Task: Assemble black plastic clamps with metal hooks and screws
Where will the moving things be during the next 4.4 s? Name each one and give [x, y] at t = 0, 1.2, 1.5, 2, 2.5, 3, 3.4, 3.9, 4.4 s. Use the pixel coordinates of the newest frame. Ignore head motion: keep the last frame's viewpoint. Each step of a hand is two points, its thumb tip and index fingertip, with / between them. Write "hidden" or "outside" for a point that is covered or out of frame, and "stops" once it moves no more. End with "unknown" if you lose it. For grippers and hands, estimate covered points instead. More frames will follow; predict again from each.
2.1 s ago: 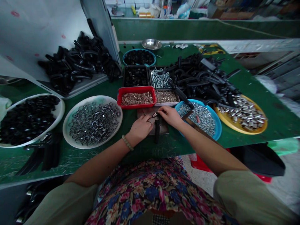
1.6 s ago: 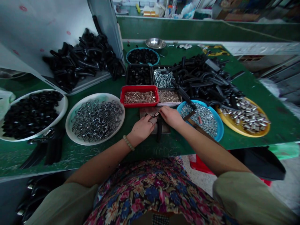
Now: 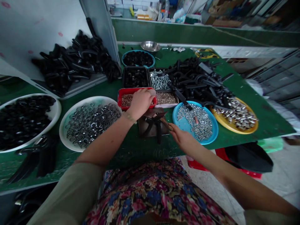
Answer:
wooden-handled hammer: [173, 130] [196, 132] [198, 134] [194, 135] [191, 136] [193, 135] [198, 134] [217, 137] [217, 137]
left hand: [156, 100]/[154, 99] [168, 96]/[166, 97] [158, 118]/[158, 118] [157, 123]/[157, 121] [158, 121]/[156, 121] [158, 121]/[157, 121] [157, 122]/[156, 120] [156, 121]/[156, 121] [153, 124]/[154, 122]
right hand: [173, 132]/[169, 122] [187, 129]/[183, 124] [187, 131]/[184, 126] [184, 133]/[180, 127] [181, 134]/[177, 127] [180, 134]/[177, 127] [185, 134]/[183, 126] [197, 120]/[198, 121] [181, 109]/[178, 110]

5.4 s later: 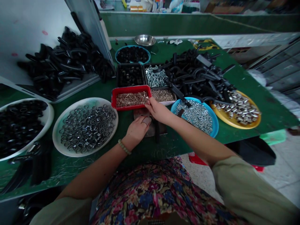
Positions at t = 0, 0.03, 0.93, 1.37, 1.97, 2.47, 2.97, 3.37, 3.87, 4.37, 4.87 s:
black clamp with metal fitting: [156, 128] [156, 128] [158, 123] [152, 123] [147, 127] [146, 125] [153, 122] [162, 126] [157, 128] [46, 152] [27, 162]
wooden-handled hammer: [180, 114] [180, 114] [198, 132] [180, 132] [191, 135] [202, 138] stops
left hand: [149, 124]/[149, 122] [149, 124]/[149, 121] [153, 125]/[155, 122] [145, 137]/[148, 128] [106, 127]/[108, 119] [36, 104]/[33, 113] [128, 118]/[127, 114] [140, 120]/[140, 119] [143, 136]/[147, 132] [46, 149]/[37, 139] [16, 168]/[8, 159]
right hand: [146, 106]/[147, 106] [144, 106]/[145, 106] [191, 126]/[192, 119] [176, 133]/[172, 121] unknown

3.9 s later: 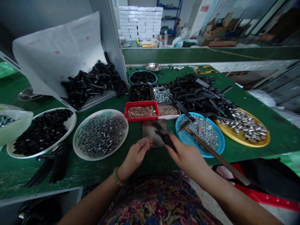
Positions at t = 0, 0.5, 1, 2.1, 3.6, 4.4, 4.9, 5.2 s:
black clamp with metal fitting: [164, 135] [77, 147] [54, 158] [51, 160] stops
silver screw: hidden hidden hidden [170, 124] [167, 113] [155, 138] [151, 137] [149, 136]
small black plastic knob: hidden hidden hidden hidden [161, 108] [152, 139] [148, 145] [151, 143]
left hand: [151, 143]/[155, 140] [76, 145]/[70, 137] [44, 162]/[40, 154] [142, 101]/[144, 100] [162, 111]/[163, 106] [152, 139]/[153, 136] [135, 142]/[138, 139] [119, 132]/[121, 132]
right hand: [169, 145]/[166, 134] [146, 98]/[153, 104] [159, 96]/[165, 98] [169, 125]/[172, 124] [171, 115]/[172, 113] [159, 135]/[157, 135] [149, 145]/[147, 142] [153, 144]/[150, 142]

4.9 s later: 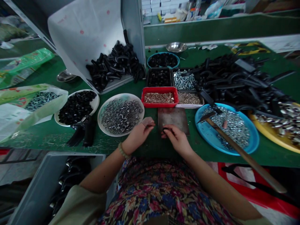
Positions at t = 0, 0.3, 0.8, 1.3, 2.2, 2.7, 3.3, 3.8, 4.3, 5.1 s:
silver screw: [168, 123] [166, 122] [204, 127] [204, 127] [204, 126] [185, 125] [188, 116] [187, 118] [184, 117] hidden
small black plastic knob: [164, 131] [167, 130] [207, 137] [254, 136] [210, 131] [191, 131] [194, 122] [193, 123] [186, 123] [193, 138]
black plastic clamp handle: hidden hidden hidden hidden hidden hidden hidden hidden [162, 105] [181, 130]
left hand: [151, 126]/[154, 125] [136, 116]/[138, 116] [205, 133]/[204, 123] [227, 137]/[237, 126] [199, 123]/[199, 123] [185, 123]/[186, 122] [187, 113]/[193, 104] [121, 67]/[122, 59] [166, 101]/[163, 96] [192, 141]/[185, 126]
right hand: [166, 131]/[163, 128] [169, 131]/[167, 128] [212, 140]/[207, 132] [259, 137]/[258, 133] [212, 131]/[206, 126] [193, 131]/[190, 127] [195, 123]/[193, 120] [194, 123]/[191, 119] [188, 126]/[185, 120] [196, 139]/[191, 128]

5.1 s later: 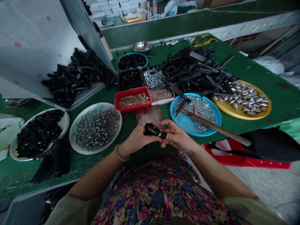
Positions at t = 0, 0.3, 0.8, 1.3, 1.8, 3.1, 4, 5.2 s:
wooden-handled hammer: [209, 124] [209, 124] [209, 124] [209, 124] [209, 124] [179, 122] [210, 127] [210, 127]
black plastic clamp handle: [151, 130] [149, 127] [142, 122] [151, 122] [152, 121] [152, 120] [149, 112] [148, 116]
left hand: [162, 139]/[155, 125] [156, 129]/[150, 123] [150, 126]/[145, 106] [151, 127]/[154, 119] [152, 127]/[150, 115] [152, 126]/[149, 114] [157, 109]/[151, 104] [154, 116]/[149, 103]
right hand: [164, 135]/[161, 125] [159, 132]/[158, 125] [146, 111]/[148, 111] [140, 98]/[140, 97] [152, 108]/[150, 109] [173, 119]/[169, 113] [237, 103]/[242, 101] [155, 111]/[154, 110]

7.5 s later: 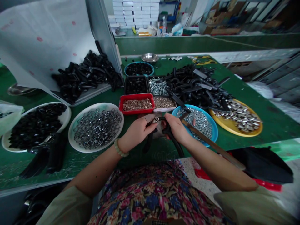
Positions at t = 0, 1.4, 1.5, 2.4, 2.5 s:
black plastic clamp handle: [150, 136] [142, 132] stops
shiny metal sleeve fitting: [155, 121] [154, 127] stops
black hooked clamp arm: [172, 136] [148, 122] stops
left hand: [158, 124]/[159, 122] [141, 107]/[143, 106] [138, 103]/[141, 102] [139, 101]/[141, 96] [142, 110]/[143, 101]
right hand: [165, 113]/[164, 125] [146, 104]/[146, 104] [147, 104]/[146, 104] [158, 123]/[158, 125] [158, 124]/[158, 125]

